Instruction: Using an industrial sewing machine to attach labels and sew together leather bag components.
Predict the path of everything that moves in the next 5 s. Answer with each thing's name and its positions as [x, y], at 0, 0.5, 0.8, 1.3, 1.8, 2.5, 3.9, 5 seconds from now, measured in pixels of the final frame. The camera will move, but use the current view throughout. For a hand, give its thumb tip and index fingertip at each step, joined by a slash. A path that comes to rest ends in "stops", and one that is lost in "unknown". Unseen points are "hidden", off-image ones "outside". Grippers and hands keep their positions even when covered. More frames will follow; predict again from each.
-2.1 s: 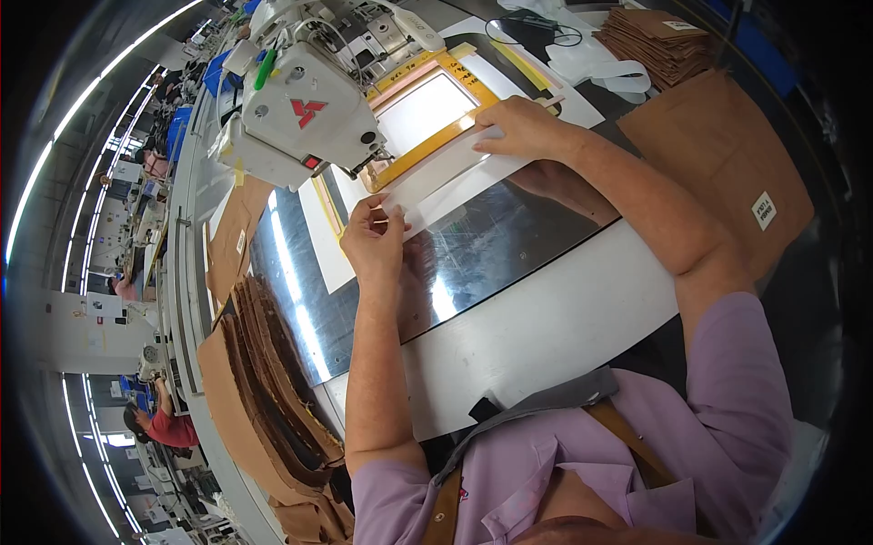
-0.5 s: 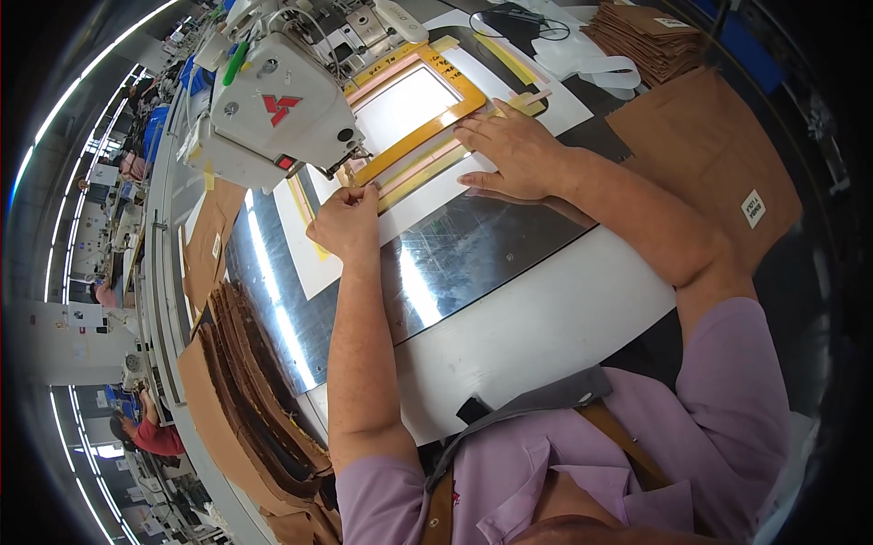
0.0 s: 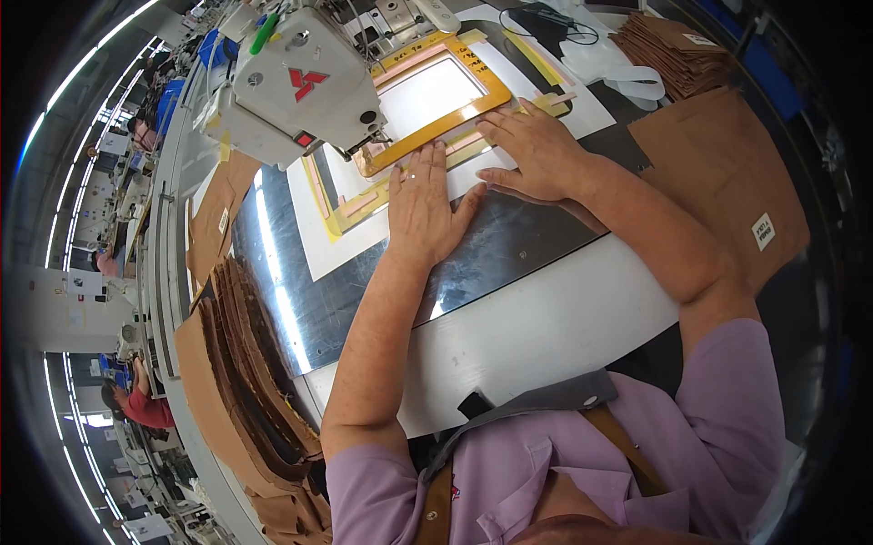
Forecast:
brown leather panel: [211, 402] [211, 402] [211, 402] [211, 402] [211, 402] [211, 402] [215, 429] [491, 276]
left hand: [477, 184]/[438, 141] [446, 178]/[401, 149] [443, 175]/[380, 159] [470, 206]/[416, 163] [463, 193]/[410, 153] [472, 182]/[409, 149] [178, 384]/[184, 381] [434, 201]/[414, 173]
right hand: [481, 175]/[483, 121] [482, 172]/[482, 121] [493, 168]/[491, 122] [492, 167]/[484, 121] [491, 169]/[484, 120] [486, 158]/[495, 115] [501, 104]/[505, 91] [520, 166]/[531, 171]

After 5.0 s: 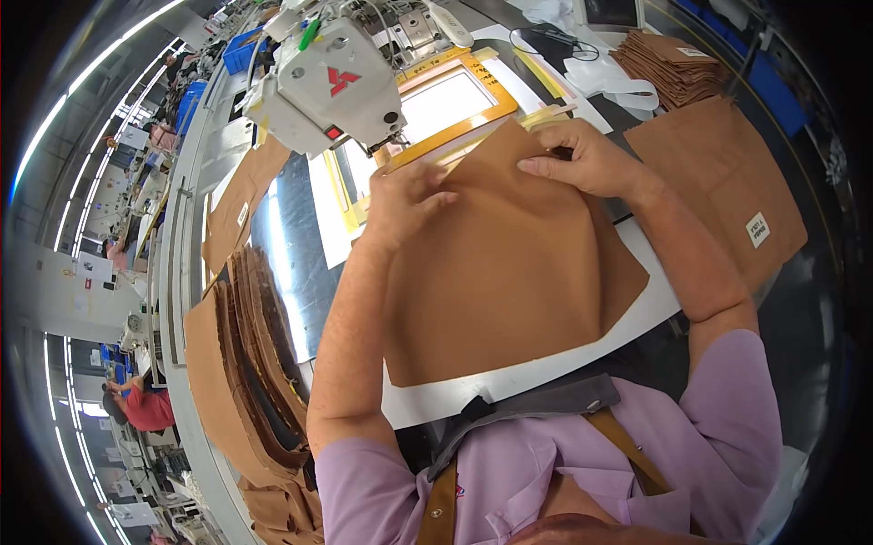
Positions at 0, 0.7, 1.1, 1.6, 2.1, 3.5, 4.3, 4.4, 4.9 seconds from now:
brown leather panel: [498, 266] [503, 246] [494, 213] [458, 146] [467, 125] [444, 120] stops
left hand: [448, 199]/[431, 173] [385, 194]/[376, 204] [365, 164]/[356, 171] [335, 155]/[324, 150] [378, 202]/[354, 176] [395, 219]/[366, 191] [393, 211]/[364, 192] [393, 212]/[366, 193] [393, 213]/[374, 197]
right hand: [526, 164]/[536, 170] [540, 130]/[558, 132] [515, 92]/[534, 96] [468, 41]/[477, 40] [552, 103]/[551, 84] [554, 125]/[560, 102] [561, 115]/[559, 96] stops

